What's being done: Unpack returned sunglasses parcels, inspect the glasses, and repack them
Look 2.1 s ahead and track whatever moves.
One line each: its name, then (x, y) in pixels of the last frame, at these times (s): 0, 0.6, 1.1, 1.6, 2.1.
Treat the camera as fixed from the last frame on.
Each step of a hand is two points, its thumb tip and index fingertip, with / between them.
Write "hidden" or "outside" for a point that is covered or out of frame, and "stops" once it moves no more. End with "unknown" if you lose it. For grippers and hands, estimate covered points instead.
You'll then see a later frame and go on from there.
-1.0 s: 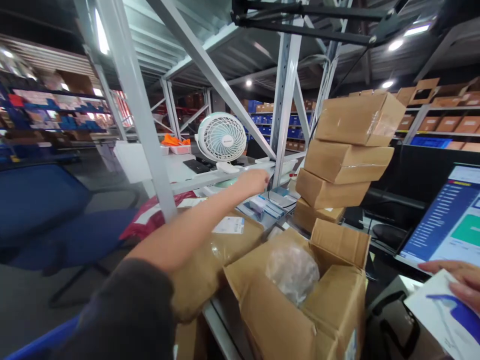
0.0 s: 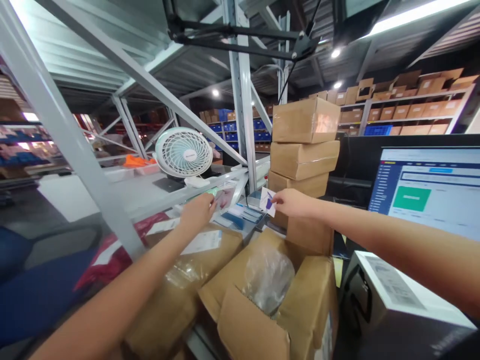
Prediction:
white card with purple picture: (268, 201) (244, 214) hidden hidden hidden
white card with pink picture: (223, 198) (187, 217) (224, 244) hidden outside
left hand: (216, 202)/(213, 205) (166, 234)/(154, 249) (208, 271)/(200, 284) unknown
right hand: (279, 207)/(271, 206) (249, 217)/(246, 218) (259, 257)/(247, 228) unknown

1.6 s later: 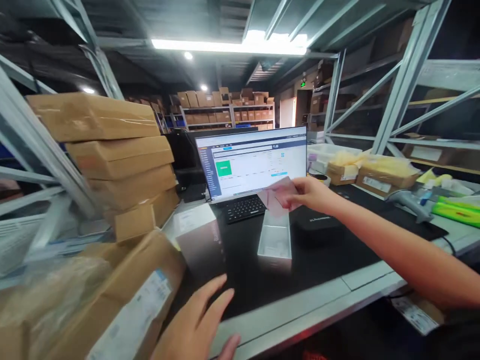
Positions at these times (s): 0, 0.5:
white card with pink picture: (279, 197) (280, 214)
white box tray: (275, 238) (274, 250)
left hand: (229, 330)/(238, 288) (284, 271)/(279, 271)
right hand: (286, 198)/(280, 195) (292, 212)/(283, 199)

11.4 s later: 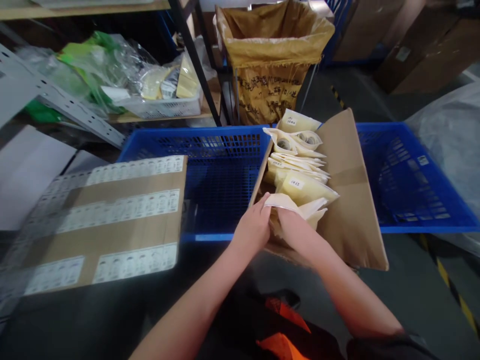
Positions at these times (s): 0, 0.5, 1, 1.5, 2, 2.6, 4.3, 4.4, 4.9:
cardboard carton of yellow envelopes: (315, 195) (315, 195) (315, 195) (315, 195) (315, 195) (317, 194) (296, 217) (294, 217) (283, 189)
pale yellow envelope: (299, 215) (297, 214) (297, 213) (293, 218) (287, 227) (298, 225) (302, 236) (301, 237) (283, 212)
white printed product label: hidden hidden hidden hidden hidden (303, 205) (297, 282) (298, 283) (287, 246)
left hand: (262, 217)/(274, 200) (260, 216)/(273, 199) (260, 217)/(270, 199) (270, 224)/(273, 201) (272, 225)/(271, 200) (262, 214)/(265, 189) (252, 179)/(245, 181) (247, 181)/(241, 185) (237, 164)/(232, 166)
right hand: (273, 218)/(267, 204) (279, 211)/(275, 204) (271, 212)/(272, 209) (277, 208)/(275, 212) (285, 208)/(278, 204) (322, 201)/(322, 196) (295, 268)/(293, 275) (297, 265)/(293, 271) (282, 227)/(283, 234)

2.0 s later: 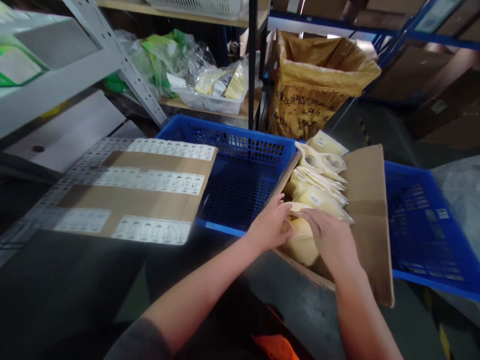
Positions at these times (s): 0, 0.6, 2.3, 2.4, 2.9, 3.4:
cardboard carton of yellow envelopes: (330, 218) (334, 215) (305, 231) (303, 231) (298, 202) (310, 190)
pale yellow envelope: (304, 235) (314, 236) (311, 250) (310, 250) (297, 222) (299, 218)
white printed product label: hidden (323, 220) (298, 293) (298, 294) (293, 255) (295, 250)
left hand: (289, 230)/(294, 207) (283, 217)/(291, 195) (274, 184)/(267, 184) (270, 185)/(262, 187) (263, 167)/(258, 168) (273, 170)/(268, 164)
right hand: (308, 217)/(300, 212) (344, 220)/(342, 217) (298, 279)/(294, 285) (300, 276)/(295, 282) (292, 236)/(291, 244) (294, 233)/(290, 240)

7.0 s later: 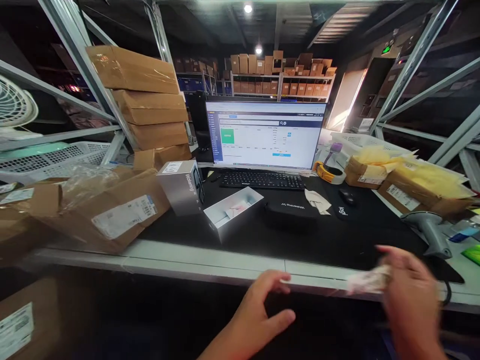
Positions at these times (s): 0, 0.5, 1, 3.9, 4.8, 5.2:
grey sunglasses box lid: (182, 186) (182, 186) (182, 186) (176, 184) (174, 200) (159, 202)
white printed product label: (367, 281) (279, 240) (284, 250) hidden (249, 210) (206, 214)
left hand: (292, 316)/(286, 277) (275, 245)/(272, 250) (280, 236)/(279, 242) (207, 188)/(210, 188) (194, 211)/(152, 200) (175, 223)/(150, 210)
right hand: (366, 247)/(356, 247) (293, 232)/(294, 225) (289, 236)/(286, 235) unknown

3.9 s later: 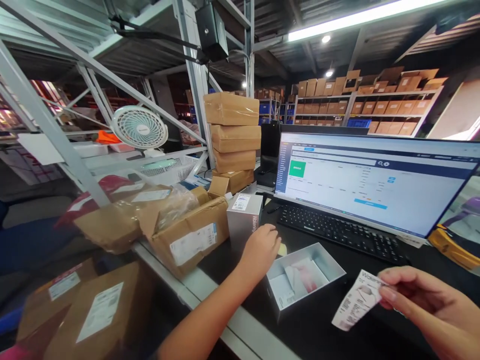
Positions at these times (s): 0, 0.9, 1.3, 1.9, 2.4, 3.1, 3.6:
grey sunglasses box lid: (245, 222) (247, 260) (237, 277) (219, 278) stops
white printed product label: hidden (344, 314) (291, 319) (247, 305) (245, 301) (218, 258) (217, 262)
left hand: (275, 236)/(278, 236) (262, 274)/(227, 254) (245, 302)/(224, 273) (252, 328)/(233, 302) (249, 319)/(238, 306) (212, 305)/(203, 269) (214, 279)/(207, 283)

